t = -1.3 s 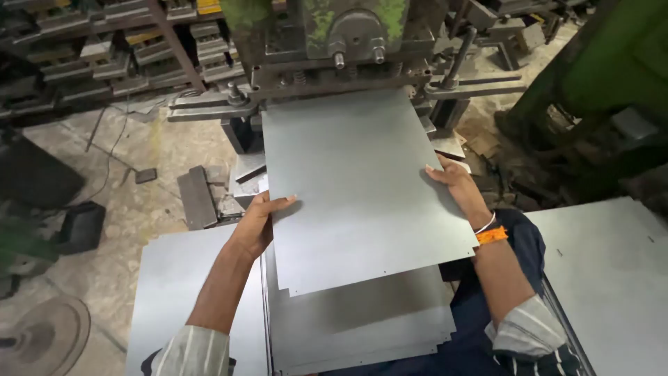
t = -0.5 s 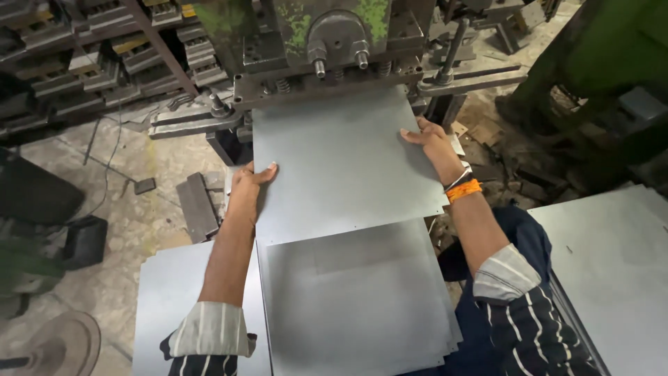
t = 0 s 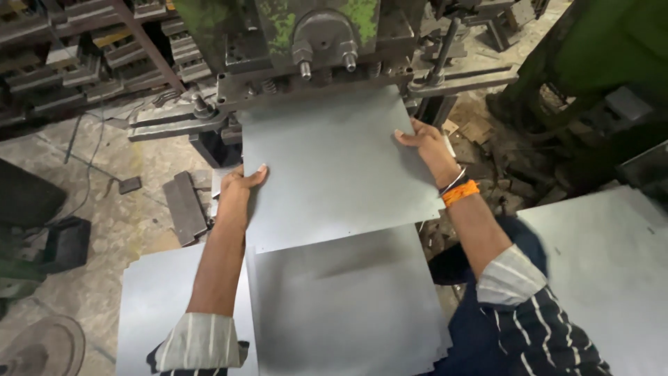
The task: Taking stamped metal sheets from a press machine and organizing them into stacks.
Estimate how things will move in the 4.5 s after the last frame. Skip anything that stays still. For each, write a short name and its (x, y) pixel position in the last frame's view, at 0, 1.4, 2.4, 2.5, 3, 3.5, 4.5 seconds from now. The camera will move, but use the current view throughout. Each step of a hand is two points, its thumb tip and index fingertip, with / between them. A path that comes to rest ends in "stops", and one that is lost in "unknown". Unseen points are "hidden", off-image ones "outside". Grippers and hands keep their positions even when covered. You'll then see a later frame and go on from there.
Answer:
grey metal sheet: (334, 159) (350, 254) (353, 249) stops
grey metal sheet: (177, 319) (177, 319) (159, 341) (113, 345) (153, 318) (355, 220) (348, 177)
left hand: (266, 169)/(260, 165) (277, 292)/(255, 265) (93, 329)/(72, 356) (65, 336)/(54, 355) (71, 335)/(78, 337) (286, 250)/(262, 215) (277, 184)/(268, 176)
right hand: (398, 136)/(400, 126) (416, 249)/(417, 214) (185, 307)/(201, 280) (183, 309)/(198, 281) (282, 285)/(261, 276) (437, 202)/(436, 184) (419, 145)/(415, 138)

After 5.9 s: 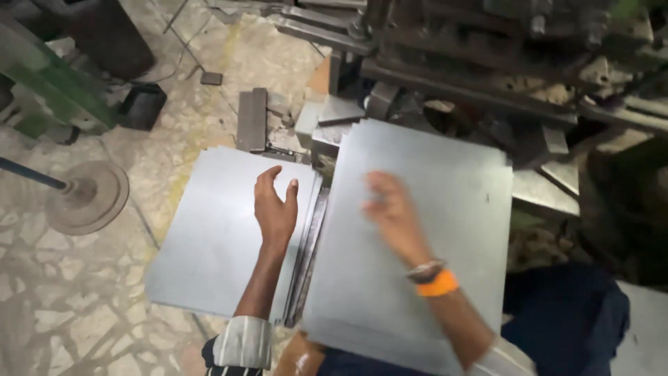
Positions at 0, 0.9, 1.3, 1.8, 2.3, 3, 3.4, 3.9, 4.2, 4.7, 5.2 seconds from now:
grey metal sheet: (230, 230) (260, 196) (447, 184) (456, 146) (452, 141) (436, 146) (440, 156) (407, 221) stops
grey metal sheet: hidden hidden (231, 225) (231, 225) (231, 225) (231, 225) (231, 225) (231, 225) (231, 225) (199, 216) (314, 209)
left hand: (295, 183)/(282, 169) (178, 148)/(181, 160) (366, 163)/(355, 146) (417, 120)/(407, 105) (413, 111)/(403, 97) (402, 109)/(392, 96) (398, 146)/(386, 126) (327, 193)/(317, 169) (278, 176)/(260, 165) (144, 185)/(128, 201) (227, 185)/(228, 183)
right hand: (364, 203)/(369, 179) (369, 207)/(352, 189) (549, 203)/(559, 179) (556, 141)/(560, 127) (563, 137)/(567, 122) (552, 137)/(556, 130) (550, 169)/(566, 145) (489, 228)/(504, 199) (296, 218)/(296, 184) (253, 211)/(256, 192) (414, 245)/(416, 230)

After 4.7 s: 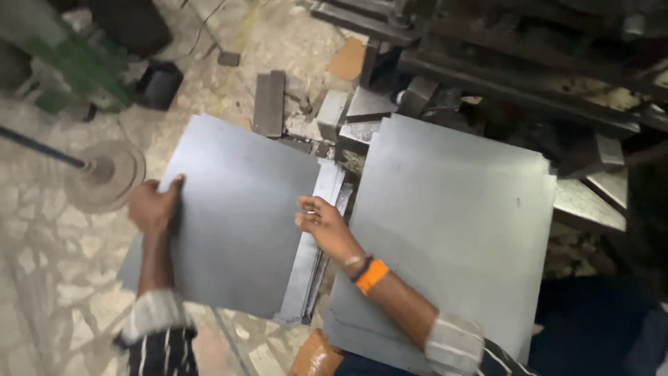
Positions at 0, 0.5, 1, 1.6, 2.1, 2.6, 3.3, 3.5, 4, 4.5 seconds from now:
grey metal sheet: (235, 214) (364, 225) (523, 211) (528, 155) (527, 155) (527, 154) (470, 266) stops
grey metal sheet: hidden hidden (280, 230) (280, 230) (280, 230) (280, 230) (280, 230) (280, 230) (246, 230) (277, 199)
left hand: (180, 178)/(163, 193) (275, 194)/(275, 192) (450, 207)/(441, 160) (466, 132)/(451, 108) (455, 126)/(441, 106) (466, 120)/(438, 101) (376, 221)/(360, 194) (356, 188)/(348, 172) (207, 191)/(179, 203) (173, 124)/(162, 129)
right hand: (297, 221)/(299, 199) (481, 284)/(477, 261) (650, 256)/(660, 290) (641, 159)/(641, 150) (634, 161)/(632, 155) (639, 158)/(642, 148) (561, 267)/(581, 246) (423, 230)/(416, 209) (332, 222)/(321, 202) (424, 258)/(422, 227)

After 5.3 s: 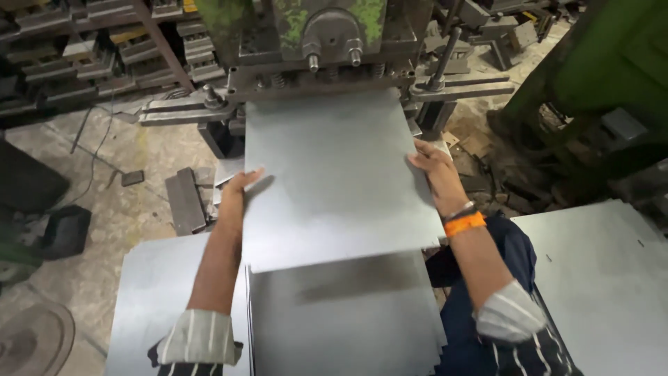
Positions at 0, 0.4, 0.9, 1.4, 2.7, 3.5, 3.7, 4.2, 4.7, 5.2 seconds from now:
grey metal sheet: (334, 175) (327, 169) (331, 167) (334, 172) (322, 246) stops
grey metal sheet: (172, 308) (172, 308) (172, 308) (172, 308) (165, 337) (153, 317) (140, 322) (116, 291) (341, 219) (342, 163)
left hand: (262, 175)/(259, 170) (268, 168)/(259, 158) (269, 163)/(260, 156) (273, 165)/(262, 157) (118, 313)/(84, 348) (142, 261)/(101, 261) (110, 277)/(73, 305) (21, 281)/(22, 300) (253, 246)/(256, 245) (280, 173)/(273, 162)
right hand: (407, 156)/(409, 140) (400, 140)/(402, 129) (401, 138)/(399, 132) (403, 139)/(402, 128) (181, 274)/(196, 259) (179, 286)/(170, 277) (182, 288)/(173, 281) (208, 275)/(213, 252) (418, 219)/(417, 202) (417, 141)/(415, 130)

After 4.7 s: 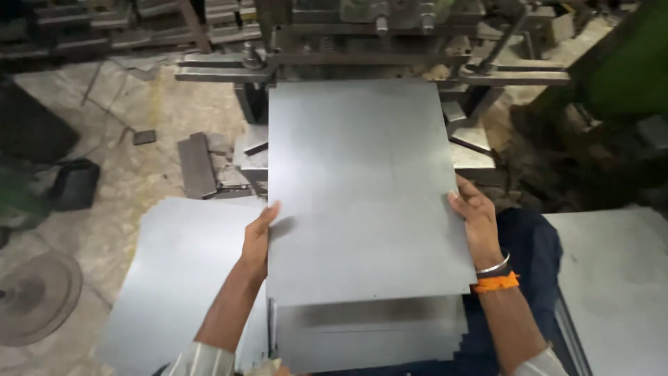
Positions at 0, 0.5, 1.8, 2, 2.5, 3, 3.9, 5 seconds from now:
grey metal sheet: (363, 188) (371, 129) (371, 136) (369, 158) (357, 264) stops
grey metal sheet: (186, 282) (186, 282) (186, 282) (186, 282) (186, 282) (166, 280) (335, 194) (372, 126)
left hand: (269, 206)/(270, 207) (307, 132)/(298, 121) (306, 127)/(297, 116) (308, 180)/(286, 157) (243, 204)/(221, 184) (131, 249)/(94, 279) (254, 227)/(246, 193) (305, 118)/(293, 105)
right hand: (446, 195)/(446, 177) (452, 113)/(450, 102) (448, 119)/(449, 103) (445, 157)/(447, 137) (407, 191)/(414, 168) (253, 233)/(243, 218) (410, 184)/(413, 165) (434, 99)/(434, 93)

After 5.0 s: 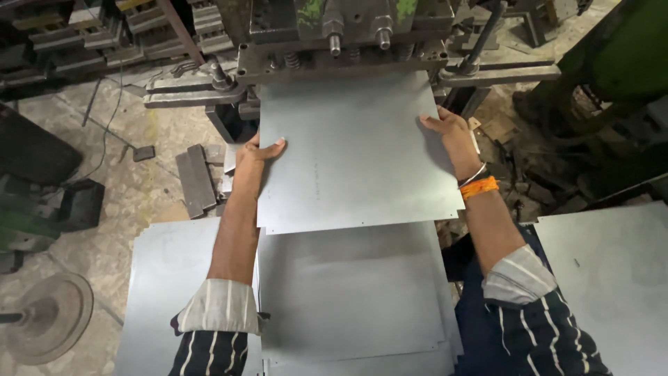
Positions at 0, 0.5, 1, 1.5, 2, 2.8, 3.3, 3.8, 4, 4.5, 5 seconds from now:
grey metal sheet: (353, 149) (354, 147) (357, 165) (358, 239) (365, 241) (368, 239) (360, 247) (422, 272) (471, 272) outside outside
stack of grey metal sheets: (353, 301) (353, 301) (353, 301) (353, 301) (365, 250) (361, 244) (355, 255) (417, 277) (464, 277) (662, 321) outside
left hand: (288, 143)/(277, 131) (284, 139)/(273, 130) (291, 159)/(282, 152) (298, 251)/(281, 241) (297, 249)/(285, 243) (305, 251)/(291, 247) (293, 244)/(281, 254) (346, 265)/(316, 267) (392, 272)/(383, 272) (632, 296)/(602, 280) (667, 301)/(616, 253)
right hand: (416, 118)/(416, 111) (417, 114)/(418, 110) (428, 141)/(427, 129) (423, 225)/(428, 219) (395, 338)/(401, 304) (417, 299)/(418, 285) (428, 214)/(428, 219) (499, 232)/(497, 243) (560, 243)/(570, 247) outside outside

